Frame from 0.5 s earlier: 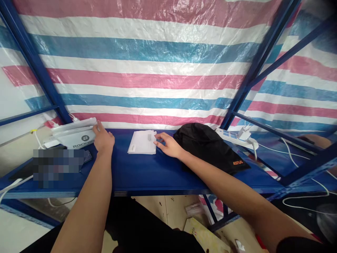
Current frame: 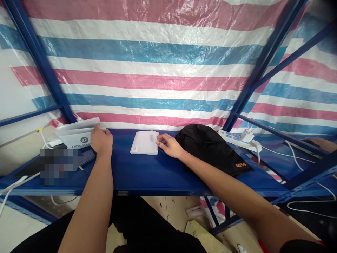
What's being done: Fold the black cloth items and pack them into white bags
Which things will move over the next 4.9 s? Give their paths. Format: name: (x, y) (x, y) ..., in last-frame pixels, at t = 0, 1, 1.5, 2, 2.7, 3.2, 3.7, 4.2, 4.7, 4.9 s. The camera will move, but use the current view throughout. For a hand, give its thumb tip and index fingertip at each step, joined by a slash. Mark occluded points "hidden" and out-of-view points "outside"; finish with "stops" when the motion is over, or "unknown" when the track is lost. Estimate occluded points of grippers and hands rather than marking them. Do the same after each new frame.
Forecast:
white ROCKBROS bag: (77, 138) (156, 127) (157, 134) (155, 134) (156, 139) (158, 135) (156, 136) (157, 133) (152, 134) (151, 134)
left hand: (108, 131)/(99, 125) (164, 145)/(162, 142) (155, 136)/(158, 132) (153, 136)/(155, 134) (151, 133)/(153, 131) (143, 127)/(144, 127) (143, 128)/(140, 126) (151, 137)/(150, 129) (148, 140)/(152, 128) (149, 139)/(152, 128)
right hand: (157, 142)/(157, 141) (158, 141)/(159, 122) (162, 143)/(159, 127) (162, 143)/(157, 128) (162, 132)/(158, 131) (172, 124)/(169, 125) (171, 125)/(170, 126) (172, 125)/(171, 126) (165, 134)/(161, 129) (162, 143)/(159, 128)

